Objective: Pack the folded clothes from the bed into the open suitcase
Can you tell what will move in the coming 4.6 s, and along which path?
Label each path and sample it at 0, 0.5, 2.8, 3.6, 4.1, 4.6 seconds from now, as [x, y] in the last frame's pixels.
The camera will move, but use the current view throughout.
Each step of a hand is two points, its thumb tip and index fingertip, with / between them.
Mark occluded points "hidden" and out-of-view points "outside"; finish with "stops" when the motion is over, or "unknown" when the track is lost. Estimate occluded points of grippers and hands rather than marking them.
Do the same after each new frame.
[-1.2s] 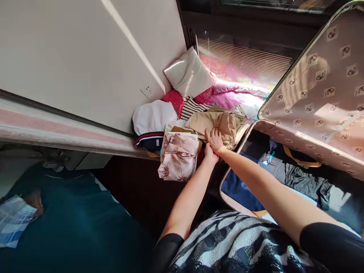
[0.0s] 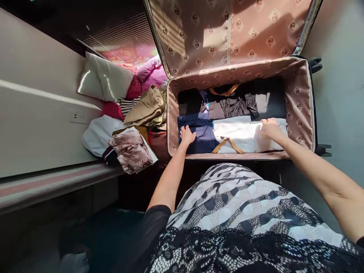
white folded garment: [232, 133] [229, 133] [195, 131] stops
loosely folded off-white garment: [268, 135] [268, 135] [268, 135] [263, 132] [262, 127] [200, 83]
left hand: [196, 134]/[191, 127] [204, 148]/[200, 137] [190, 136]/[181, 127] [196, 151]/[199, 136] [197, 150]/[198, 136] [178, 129]/[176, 127]
right hand: [259, 131]/[260, 126] [233, 132]/[237, 129] [206, 128]/[209, 121] [254, 147]/[246, 142] [263, 120]/[260, 120] [203, 118]/[200, 109]

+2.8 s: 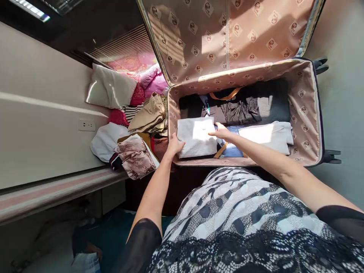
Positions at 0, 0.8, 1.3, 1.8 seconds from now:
loosely folded off-white garment: [267, 138] [267, 137] [266, 131] [199, 92]
left hand: [191, 142]/[182, 133] [199, 156]/[201, 141] [199, 155]/[200, 140] [179, 136]/[177, 134]
right hand: [208, 134]/[210, 126] [258, 152]/[250, 146] [266, 124]/[264, 125] [203, 125]/[200, 116]

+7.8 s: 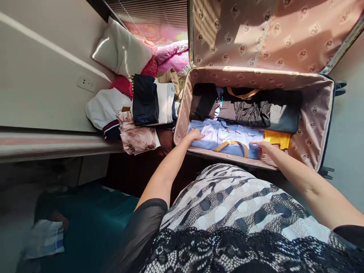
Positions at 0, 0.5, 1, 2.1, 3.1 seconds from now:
wrinkled dark gray garment: [245, 111] [245, 111] [240, 108] [228, 105] [270, 114]
left hand: [205, 137]/[200, 136] [221, 127]/[220, 126] [225, 123]/[226, 122] [219, 115]/[217, 115] unknown

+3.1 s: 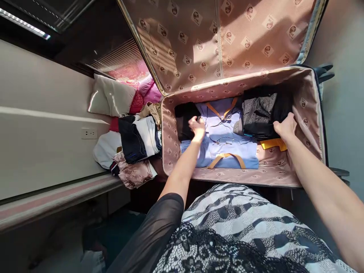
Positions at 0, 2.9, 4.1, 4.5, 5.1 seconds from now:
black folded garment: hidden [269, 110] [120, 154] [117, 156] [117, 156]
yellow folded shirt: [273, 144] [273, 144] [273, 144] [273, 144] [263, 121]
right hand: [274, 123]/[286, 116] [287, 115]/[287, 105] [131, 168]/[123, 162] [152, 159]/[149, 148] [272, 125]/[277, 123]

